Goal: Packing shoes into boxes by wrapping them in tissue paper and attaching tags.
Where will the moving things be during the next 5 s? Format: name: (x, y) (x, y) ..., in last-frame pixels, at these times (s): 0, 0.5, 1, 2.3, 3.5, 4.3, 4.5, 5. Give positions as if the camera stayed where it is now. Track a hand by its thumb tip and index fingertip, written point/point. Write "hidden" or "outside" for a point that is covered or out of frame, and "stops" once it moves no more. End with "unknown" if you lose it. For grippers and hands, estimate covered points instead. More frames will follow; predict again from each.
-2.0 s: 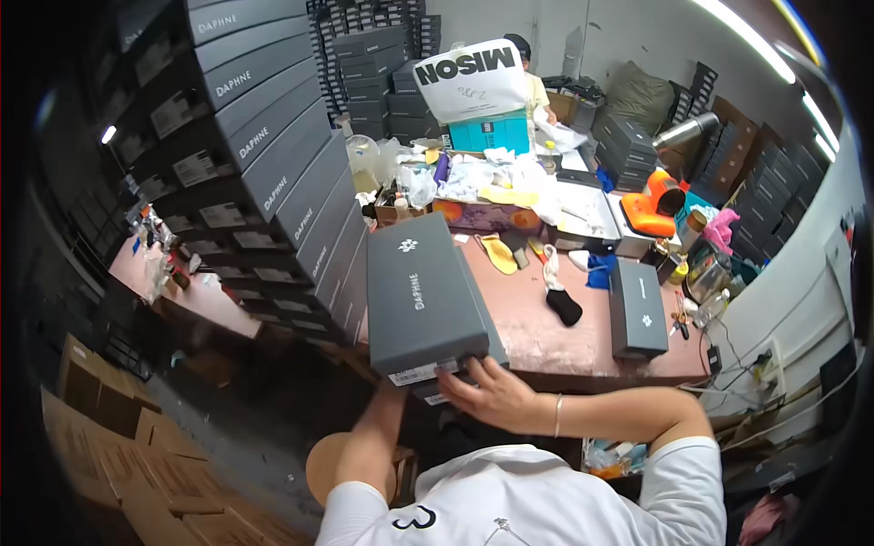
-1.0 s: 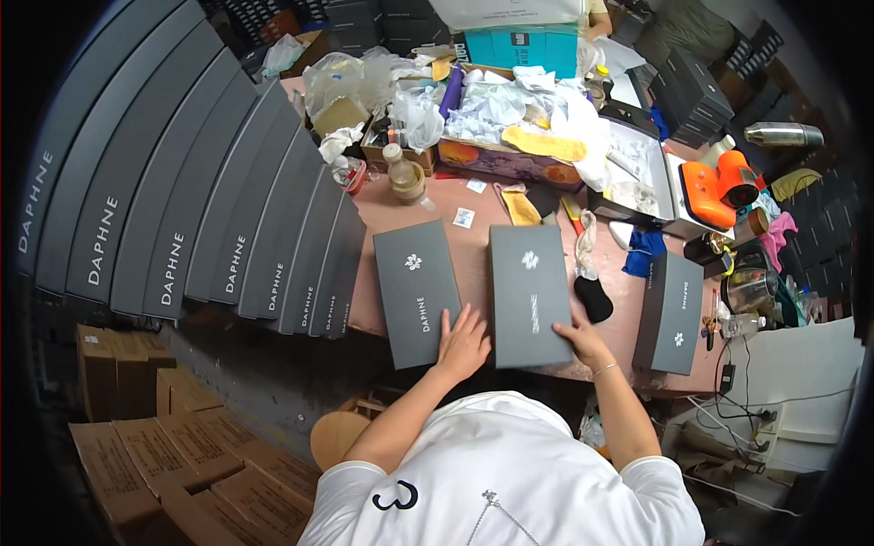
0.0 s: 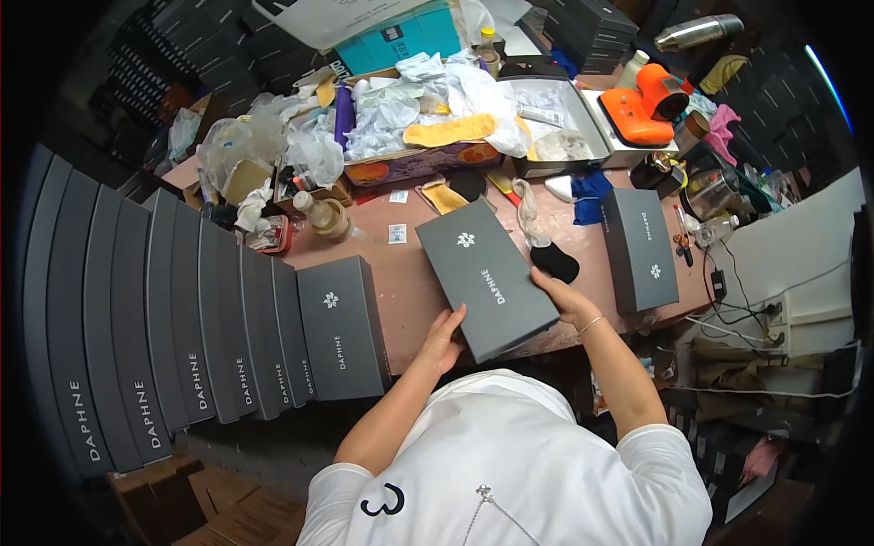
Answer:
gray DAPHNE shoebox lid: (486, 278) (345, 296) (353, 310) stops
gray shoebox base: (489, 296) (475, 288) (493, 279) (485, 283) stops
translucent white foam sheet: hidden (475, 288) (422, 309) (411, 315) (416, 305) (557, 243) (547, 233) (438, 307)
small white paper tags: hidden (459, 254) (459, 254) (437, 326) (436, 317) hidden hidden hidden
left hand: (460, 306)/(464, 306) (379, 352)/(370, 342) (517, 360)/(512, 334) (433, 318)/(429, 308) (444, 309)/(427, 304) (453, 307)/(436, 299) (445, 314)/(439, 309) (445, 324)/(421, 311)
right hand: (531, 272)/(518, 284) (513, 313)/(514, 303) (430, 389)/(415, 375) (477, 326)/(474, 311) (495, 291)/(488, 282) (491, 316)/(479, 281) (506, 277)/(509, 239) (462, 295)/(455, 252)

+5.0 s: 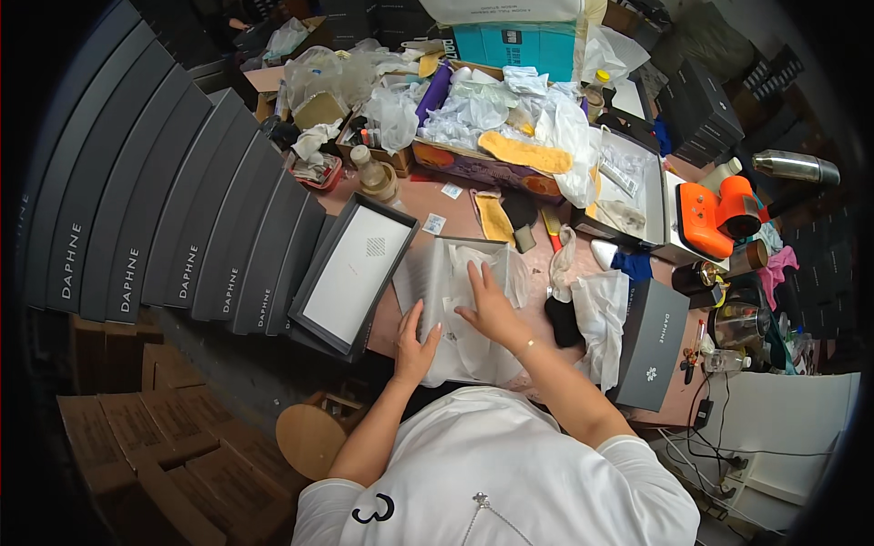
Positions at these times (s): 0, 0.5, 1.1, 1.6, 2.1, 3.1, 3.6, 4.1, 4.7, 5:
gold strappy sandal: hidden (463, 344) (457, 318) (525, 298) (492, 274) (405, 316) (465, 377) (461, 394) stops
white tissue paper wrap: (478, 303) (453, 317) (432, 302) (422, 244) (487, 283) stops
translucent white foam sheet: (437, 307) (486, 313) stops
black oval sponge: (561, 321) (561, 321) (561, 321) (561, 321) (561, 321) (561, 321) (561, 321) (556, 313) (549, 331) (552, 273)
left hand: (435, 325)/(420, 303) (442, 308)/(462, 306) (408, 318)/(425, 295) (297, 245)/(321, 225) (472, 292)/(483, 270) (427, 332)/(402, 283) (413, 331)/(420, 308) (470, 363)/(474, 364) (462, 362)/(465, 364) (469, 358)/(475, 345)
right hand: (465, 307)/(477, 264) (467, 290)/(468, 279) (485, 331)/(484, 306) (564, 299)/(557, 281) (536, 320)/(533, 293) (486, 360)/(468, 342) (514, 316)/(493, 324) (551, 332)/(561, 318) (552, 326)/(552, 314) (550, 271)/(553, 254)

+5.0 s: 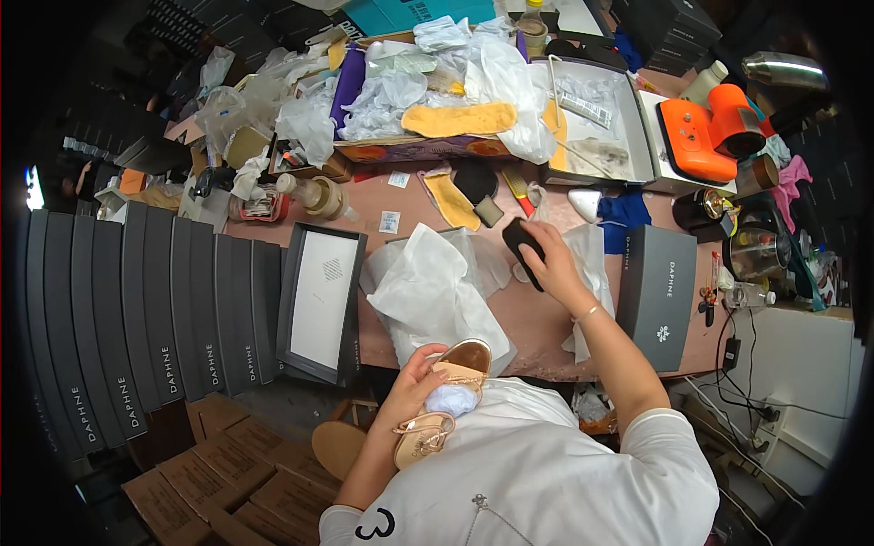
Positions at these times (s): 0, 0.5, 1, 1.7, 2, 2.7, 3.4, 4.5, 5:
gold strappy sandal: (444, 403) (427, 406) (439, 434) (436, 440) (437, 427) (426, 391) (434, 376) (443, 347) (428, 337)
gold strappy sandal: hidden hidden hidden hidden hidden hidden hidden (584, 289) (544, 287)
white tissue paper wrap: (589, 273) (589, 273) (589, 273) (589, 273) (589, 273) (589, 273) (589, 273) (583, 289) (549, 295)
black oval sponge: (524, 250) (488, 220) (474, 379) (490, 388) (487, 294) (538, 278) stops
left hand: (445, 370)/(452, 352) (434, 381)/(438, 359) (460, 404)/(464, 375) (459, 409)/(465, 380) (451, 394)/(458, 362) (422, 341)/(415, 315) (427, 339)/(412, 307) (440, 312)/(423, 290) (477, 326)/(463, 295)
right hand: (522, 248)/(522, 226) (485, 225)/(477, 202) (490, 397)/(484, 392) (495, 404)/(488, 400) (494, 315)/(489, 303) (442, 365)/(438, 329) (478, 343)/(489, 292) (580, 297)/(601, 269) (548, 310)/(551, 288)

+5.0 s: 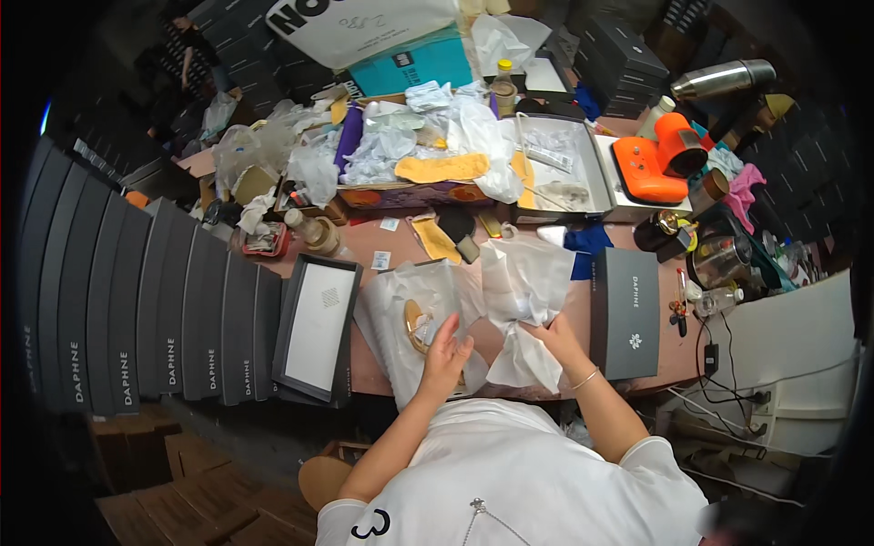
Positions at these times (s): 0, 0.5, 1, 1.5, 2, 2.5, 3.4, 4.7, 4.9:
gold strappy sandal: (519, 300) (559, 313) (566, 324) (566, 324) (563, 312) (425, 329) (447, 344) (449, 384) (453, 379)
white tissue paper wrap: (524, 307) (558, 317) (566, 324) (566, 324) (562, 311) (426, 333) (440, 381) (431, 416) (431, 414)
translucent white foam sheet: (385, 334) (385, 345) (382, 338) (413, 330) (427, 322) (423, 308) stops
left hand: (463, 340)/(449, 316) (390, 385)/(400, 390) (389, 387)/(386, 383) (408, 384)/(411, 376) (436, 353)/(432, 338) (421, 346)/(428, 329) (442, 359)/(432, 346) (442, 399)/(428, 360) (442, 379)/(436, 337)
right hand: (525, 323)/(526, 306) (555, 328)/(565, 312) (437, 360)/(426, 317) (431, 372)/(425, 349) (556, 340)/(586, 304) (442, 374)/(448, 330) (461, 356)/(460, 338) (466, 342)/(450, 373) (470, 340)/(455, 373)

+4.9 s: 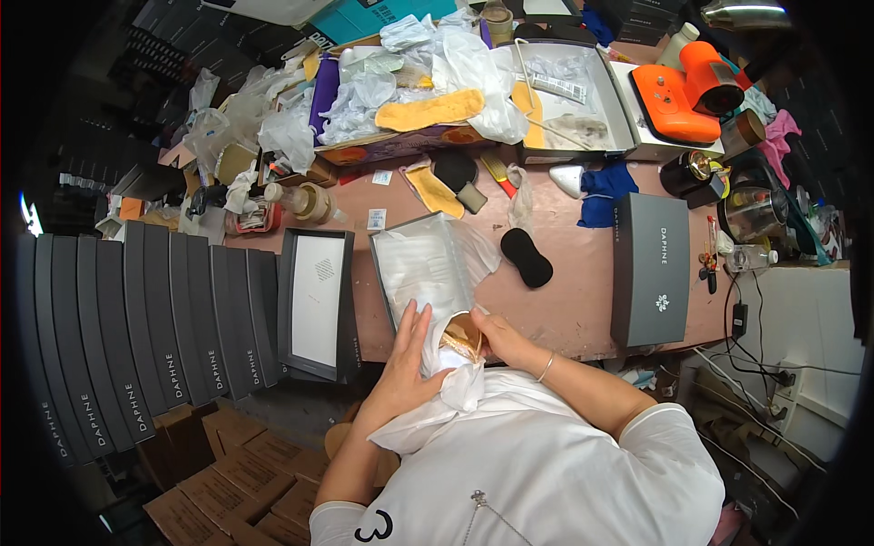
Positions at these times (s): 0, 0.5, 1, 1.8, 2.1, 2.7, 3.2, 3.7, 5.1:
gold strappy sandal: (456, 355) (455, 354) (447, 353) (455, 371) (455, 373) (421, 349) (452, 368) (500, 326) (422, 323)
white tissue paper wrap: (434, 396) (441, 394) (440, 388) (446, 410) (446, 413) (415, 403) (429, 404) (447, 352) (404, 202)
black oval sponge: (526, 258) (518, 249) (457, 172) (468, 349) (468, 354) (540, 254) stops
left hand: (444, 356)/(432, 312) (449, 354)/(445, 336) (445, 356)/(429, 323) (453, 379)/(454, 355) (454, 380)/(453, 354) (408, 349)/(407, 322) (408, 371)/(418, 345) (382, 356)/(392, 356) (390, 313)/(440, 302)
right hand: (475, 306)/(462, 342) (525, 265)/(528, 237) (469, 184)/(457, 165) (482, 374)/(470, 363) (483, 369)/(469, 359) (449, 391)/(436, 367) (461, 348)/(455, 347) (528, 296)/(515, 297) (435, 378)/(439, 351)

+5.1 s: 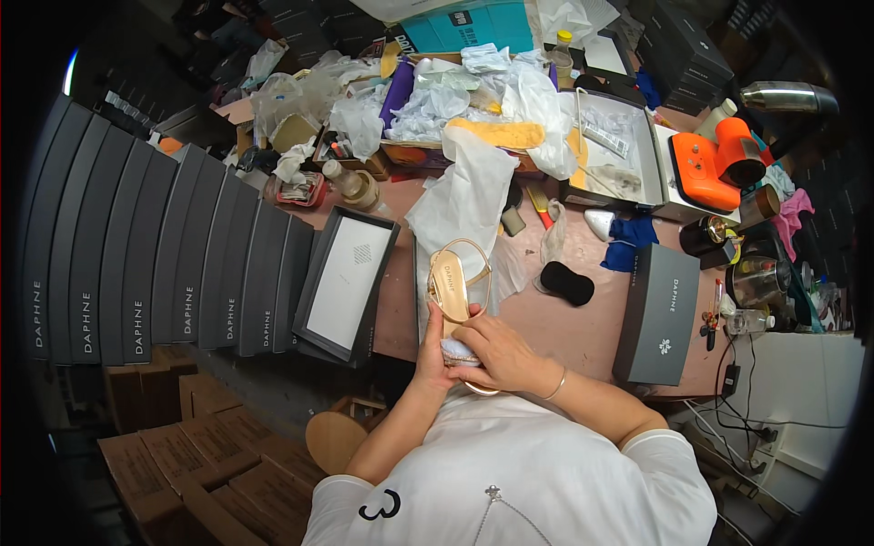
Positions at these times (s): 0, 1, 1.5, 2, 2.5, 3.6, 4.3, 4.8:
gold strappy sandal: (457, 317) (468, 304) (447, 325) (440, 325) (452, 339) (457, 282) (466, 291) (466, 291)
left hand: (426, 303)/(472, 304) (464, 328)/(445, 290) (430, 313)/(462, 308) (428, 317)/(449, 313) (435, 321)/(469, 322) (449, 286)/(445, 275) (373, 320)/(361, 309) (376, 317)/(363, 306)
right hand: (457, 370)/(466, 346) (500, 329)/(491, 312) (454, 384)/(452, 336) (460, 381)/(456, 334) (471, 390)/(458, 354) (457, 352)/(458, 305) (487, 318)/(496, 300) (487, 318)/(495, 299)

